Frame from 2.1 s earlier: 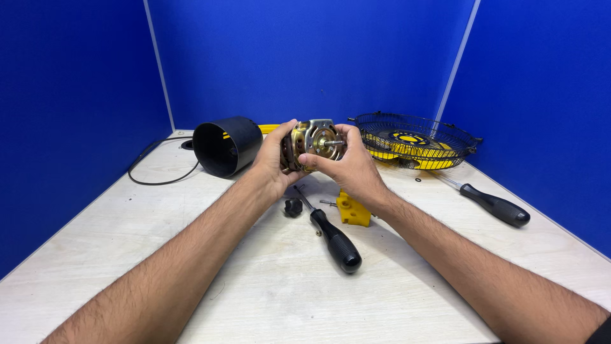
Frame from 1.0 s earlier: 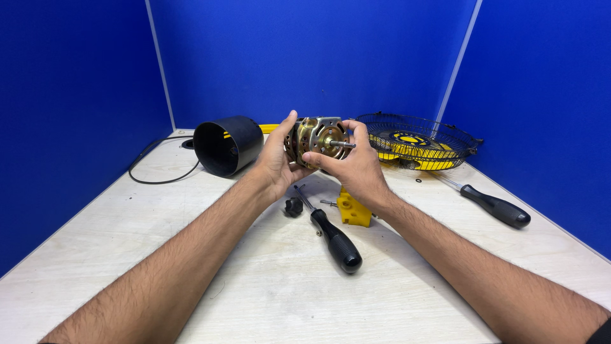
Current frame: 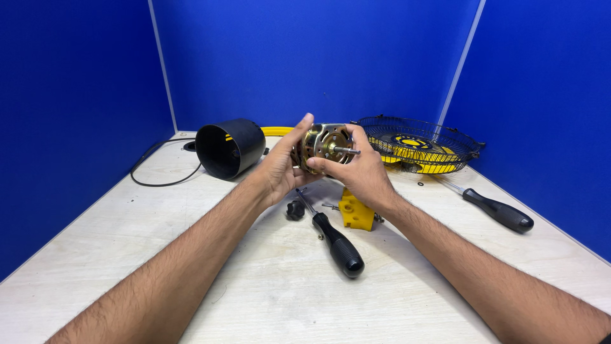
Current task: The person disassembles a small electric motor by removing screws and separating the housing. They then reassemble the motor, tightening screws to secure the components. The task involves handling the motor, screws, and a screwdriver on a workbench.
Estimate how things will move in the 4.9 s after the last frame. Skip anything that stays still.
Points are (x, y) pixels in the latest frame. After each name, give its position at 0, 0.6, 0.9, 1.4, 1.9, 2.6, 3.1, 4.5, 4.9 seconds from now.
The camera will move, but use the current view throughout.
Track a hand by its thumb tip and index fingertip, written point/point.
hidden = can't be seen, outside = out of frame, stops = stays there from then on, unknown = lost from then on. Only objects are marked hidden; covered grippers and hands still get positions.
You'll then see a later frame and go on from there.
brass-colored metal fan motor: (323, 149) (315, 137) (313, 140) (313, 140) (318, 141) (324, 151) (323, 156) (324, 153) (325, 151)
left hand: (305, 121)/(320, 143) (307, 134)/(323, 138) (304, 128)/(321, 141) (301, 120)/(323, 150) (308, 123)/(320, 150) (321, 136)/(318, 138) (326, 137)/(322, 138) (332, 155)/(320, 126) (333, 148)/(314, 119)
right hand: (311, 164)/(337, 131) (341, 127)/(323, 136) (336, 133)/(325, 145) (338, 130)/(325, 145) (340, 133)/(329, 145) (335, 140)/(326, 139) (325, 151)/(324, 138) (329, 160)/(335, 125) (327, 154)/(339, 122)

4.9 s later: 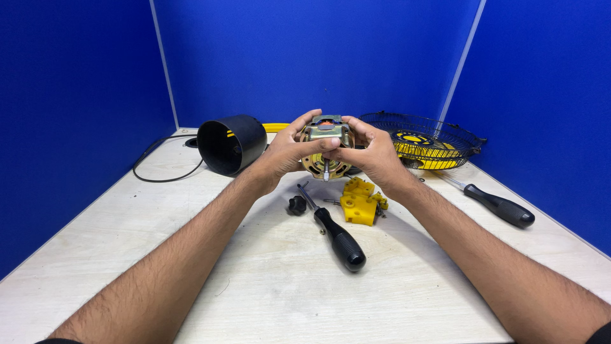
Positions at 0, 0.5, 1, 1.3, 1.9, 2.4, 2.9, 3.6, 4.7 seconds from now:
brass-colored metal fan motor: (327, 147) (334, 142) (322, 139) (318, 148) (316, 144) (317, 151) (315, 162) (292, 154) (294, 159)
black-handled screwdriver: (333, 232) (333, 232) (333, 232) (333, 232) (333, 232) (333, 232) (333, 232) (333, 232) (373, 225)
left hand: (334, 144)/(315, 115) (319, 123)/(321, 158) (300, 101)/(315, 132) (304, 111)/(313, 133) (318, 140)/(289, 120) (319, 175)/(314, 129) (323, 148)/(314, 140) (302, 147)/(290, 142) (303, 157)/(287, 141)
right hand: (328, 150)/(340, 118) (324, 156)/(346, 115) (319, 168)/(328, 108) (317, 174)/(321, 119) (349, 122)/(324, 148) (339, 135)/(326, 135) (333, 144)/(327, 133) (310, 204)/(321, 192) (337, 197)/(332, 185)

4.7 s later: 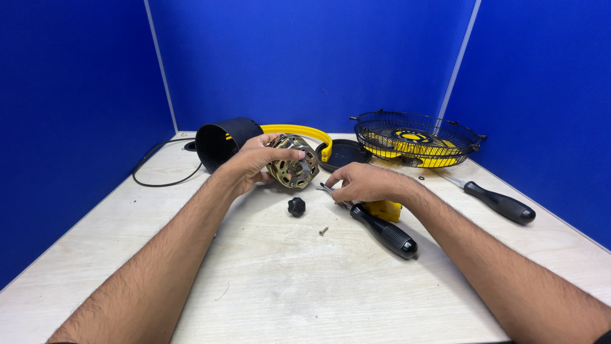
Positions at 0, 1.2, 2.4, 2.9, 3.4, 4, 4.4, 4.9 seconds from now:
long metal screw: hidden (320, 173) (315, 150) stops
left hand: (301, 158)/(285, 142) (302, 158)/(290, 145) (304, 153)/(279, 136) (307, 158)/(280, 138) (311, 160)/(282, 137) stops
right hand: (336, 198)/(331, 185) (324, 175)/(326, 177) (321, 155)/(321, 151) (322, 156)/(320, 152) (324, 160)/(322, 155) (322, 155)/(323, 165) (321, 161)/(323, 158) (322, 158)/(328, 164)

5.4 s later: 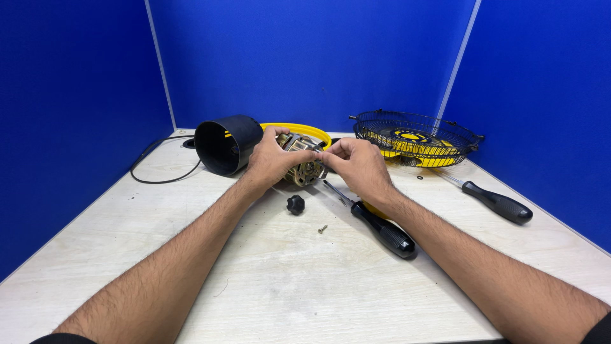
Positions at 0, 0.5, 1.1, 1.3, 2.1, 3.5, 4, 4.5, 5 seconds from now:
brass-colored metal fan motor: (301, 161) (301, 161) (300, 161) (300, 162) (300, 161) (289, 155) stops
black-handled screwdriver: (372, 223) (372, 223) (372, 223) (372, 223) (373, 225) (375, 163) (372, 157) (375, 152) (378, 158)
left hand: (314, 156)/(282, 134) (315, 156)/(283, 134) (314, 156)/(283, 134) (313, 158)/(282, 134) (312, 158)/(285, 136) (295, 146)/(275, 131) (298, 146)/(274, 126) (298, 147)/(273, 128) (306, 145)/(304, 140)
right hand: (323, 157)/(329, 163) (322, 157)/(328, 163) (321, 157)/(326, 162) (331, 144)/(338, 163) (357, 222)/(369, 211) (360, 160)/(359, 162) (359, 161)/(362, 153) (362, 156)/(364, 150) (367, 165)/(374, 156)

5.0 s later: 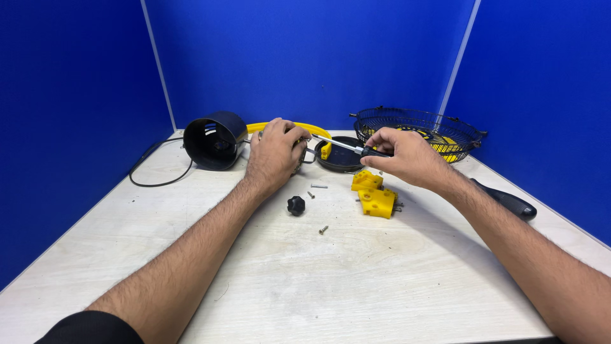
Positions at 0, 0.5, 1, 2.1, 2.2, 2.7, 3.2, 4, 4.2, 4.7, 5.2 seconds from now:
brass-colored metal fan motor: (284, 151) (285, 153) (286, 153) (284, 154) (284, 154) (285, 154) (283, 149) (278, 135) stops
black-handled screwdriver: (377, 155) (376, 151) (377, 155) (376, 160) (375, 160) (371, 168) (369, 179) (367, 174) stops
left hand: (305, 143)/(303, 138) (309, 144)/(307, 140) (311, 146)/(303, 142) (313, 146)/(304, 142) (313, 145)/(305, 142) (304, 145)/(271, 116) (297, 147)/(271, 142) (294, 139)/(257, 123) (294, 138)/(256, 122) (292, 136)/(255, 122) (293, 133)/(254, 118)
right hand: (366, 161)/(373, 153) (363, 158)/(368, 147) (367, 163)/(374, 153) (363, 168)/(367, 156) (362, 166)/(365, 156) (359, 172)/(364, 166) (353, 168)/(357, 186) (351, 167)/(357, 177) (351, 169)/(361, 175) (351, 164)/(351, 176) (354, 162)/(354, 174)

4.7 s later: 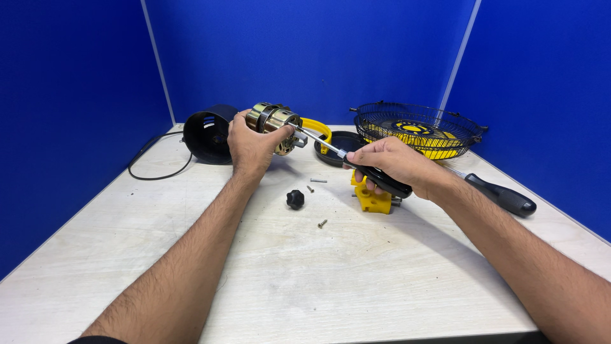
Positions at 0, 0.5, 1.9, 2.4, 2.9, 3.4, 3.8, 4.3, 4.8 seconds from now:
brass-colored metal fan motor: (274, 128) (274, 125) (277, 130) (284, 144) (284, 145) (284, 146) (282, 150) stops
left hand: (290, 130)/(253, 115) (291, 127)/(251, 111) (293, 131)/(255, 114) (300, 145)/(265, 134) (300, 145)/(262, 133) (298, 147)/(258, 123) (293, 152)/(267, 121) (296, 158)/(293, 150) (298, 153)/(293, 148)
right hand: (349, 159)/(349, 171) (352, 157)/(352, 169) (351, 163)/(357, 175) (357, 172)/(364, 171) (359, 165)/(365, 177) (355, 167)/(362, 168) (354, 167)/(357, 161) (351, 167)/(357, 160) (353, 172)/(358, 157)

